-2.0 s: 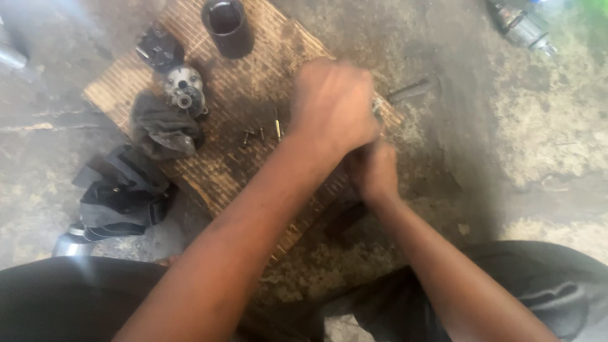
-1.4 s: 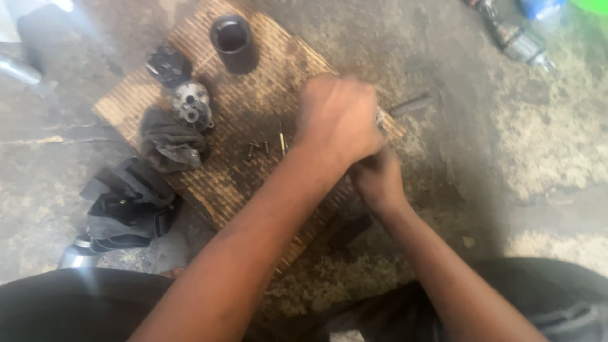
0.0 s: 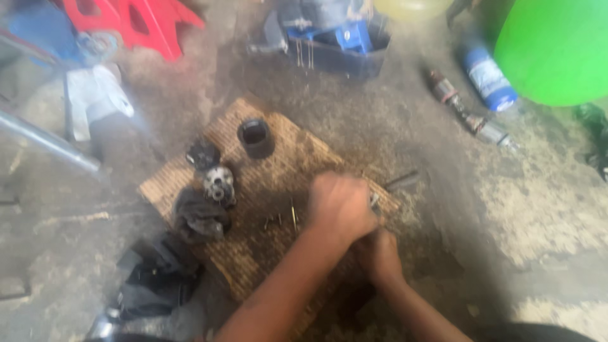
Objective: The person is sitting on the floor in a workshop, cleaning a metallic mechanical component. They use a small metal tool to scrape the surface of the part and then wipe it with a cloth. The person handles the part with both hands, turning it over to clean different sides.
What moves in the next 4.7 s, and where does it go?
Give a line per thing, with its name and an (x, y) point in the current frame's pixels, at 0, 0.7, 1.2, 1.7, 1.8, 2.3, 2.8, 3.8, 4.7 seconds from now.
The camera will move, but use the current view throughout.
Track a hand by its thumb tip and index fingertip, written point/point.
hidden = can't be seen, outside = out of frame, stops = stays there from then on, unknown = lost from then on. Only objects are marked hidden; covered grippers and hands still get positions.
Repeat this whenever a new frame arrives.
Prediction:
round metal clutch cover: (366, 214) (367, 214) (375, 210) (374, 222) (375, 216) stops
right hand: (355, 244)/(356, 242) (352, 246)/(350, 242) (361, 236)/(360, 234) (348, 247)/(349, 227) (361, 239)/(363, 223) (349, 235)/(351, 218) (352, 234)/(353, 219) (348, 235)/(347, 223) (348, 242)/(347, 225)

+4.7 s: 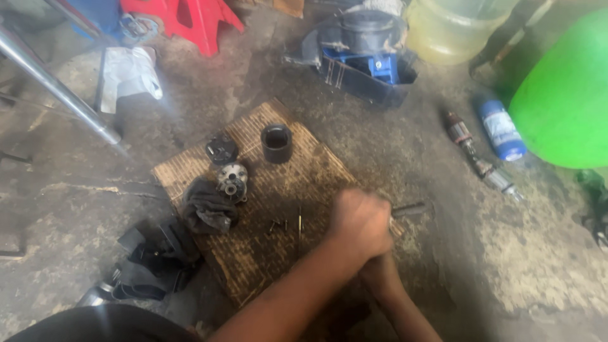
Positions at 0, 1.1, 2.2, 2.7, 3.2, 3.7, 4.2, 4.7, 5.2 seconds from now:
round metal clutch cover: (383, 233) (377, 238) (378, 239) (375, 237) (380, 235) (379, 234) (362, 241) (377, 197) (362, 182)
small dark scraper: hidden hidden hidden hidden hidden hidden (378, 259) (485, 217) (468, 240)
left hand: (377, 235)/(371, 226) (377, 233)/(367, 222) (375, 237)/(367, 227) (382, 239)/(366, 221) (376, 234)/(367, 223) (376, 234)/(365, 221) (376, 230)/(359, 217) (359, 219)/(359, 201) (355, 200)/(338, 181)
right hand: (348, 257)/(350, 240) (353, 266)/(356, 260) (351, 262)/(354, 248) (357, 270)/(354, 257) (364, 261)/(365, 255) (356, 264)/(355, 258) (352, 265)/(352, 255) (429, 214)/(434, 222) (420, 242)/(426, 231)

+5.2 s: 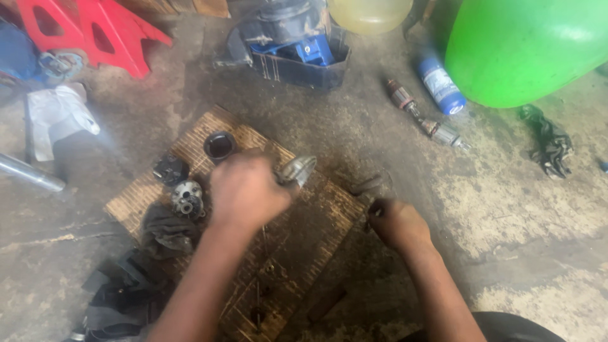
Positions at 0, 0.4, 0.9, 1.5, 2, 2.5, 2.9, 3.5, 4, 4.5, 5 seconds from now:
round metal clutch cover: (293, 175) (283, 150) (281, 172) (284, 243) (301, 280) (347, 308) (331, 327) outside outside outside outside
stained white cloth: hidden hidden hidden (396, 227) (346, 256) (381, 284) (364, 331) outside outside outside outside
small dark scraper: (374, 213) (354, 278) stops
left hand: (289, 194)/(270, 179) (254, 147)/(240, 142) (282, 186)/(255, 175) (253, 232)/(245, 239) (295, 273)/(258, 271) outside/(292, 325) (294, 337)/outside outside outside (251, 332)/(248, 304) (211, 304)/(261, 304)
right hand: (369, 217)/(374, 206) (389, 244)/(383, 212) (421, 295)/(429, 271) (397, 206)/(412, 190) (350, 266)/(357, 231) (387, 283)/(406, 263) (371, 311)/(379, 299) (402, 334)/(411, 315) (441, 336)/(404, 291) (368, 339)/(380, 312) outside

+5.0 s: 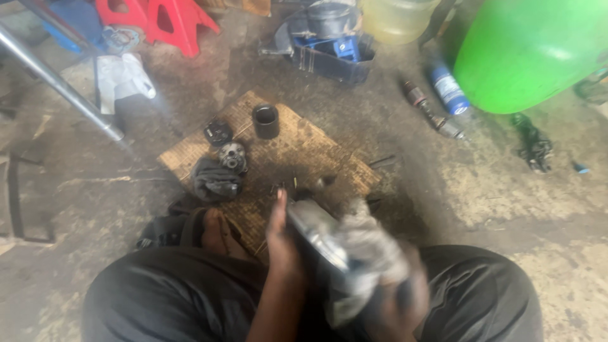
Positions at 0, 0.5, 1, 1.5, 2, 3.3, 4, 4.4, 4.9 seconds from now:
round metal clutch cover: (316, 237) (301, 265) (318, 252) (300, 295) (303, 286) (336, 223) (323, 209) (329, 220) (287, 176)
stained white cloth: (363, 261) (360, 254) (281, 283) (314, 256) (295, 258) (422, 216) (378, 177) (366, 182) (326, 157)
left hand: (279, 199)/(311, 204) (275, 218)/(308, 199) (271, 217)/(313, 201) (263, 216)/(294, 177) (264, 221)/(296, 210) (309, 190)/(307, 197) (309, 164)/(317, 162) (321, 181)/(335, 182) (290, 133)/(290, 131)
right hand: (383, 266)/(391, 253) (378, 265)/(377, 252) (302, 309)/(291, 294) (319, 296)/(321, 277) (309, 300)/(307, 272) (450, 200)/(424, 194) (389, 189)/(379, 182) (369, 193)/(368, 170) (329, 152)/(330, 143)

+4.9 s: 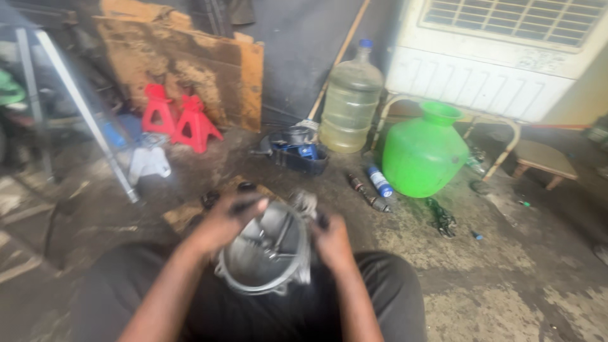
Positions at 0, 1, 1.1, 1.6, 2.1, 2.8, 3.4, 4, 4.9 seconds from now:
round metal clutch cover: (265, 247) (313, 276) (301, 277) (284, 284) (287, 302) (298, 297) (278, 287) (290, 292) (296, 299)
stained white cloth: (304, 223) (350, 235) (340, 245) (327, 294) (345, 271) (361, 283) (357, 266) (364, 255) (337, 257)
left hand: (267, 206)/(267, 201) (326, 225)/(323, 222) (312, 233)/(305, 237) (274, 273)/(277, 281) (280, 262)/(284, 271) (282, 267)/(298, 269) (262, 252)/(276, 257) (266, 256)/(269, 256) (269, 264)/(273, 259)
right hand: (307, 219)/(307, 208) (334, 251)/(328, 246) (334, 264)/(329, 256) (332, 274)/(328, 278) (338, 278)/(336, 265) (376, 266)/(360, 259) (362, 256)/(367, 240) (356, 261)/(366, 246) (340, 269)/(339, 260)

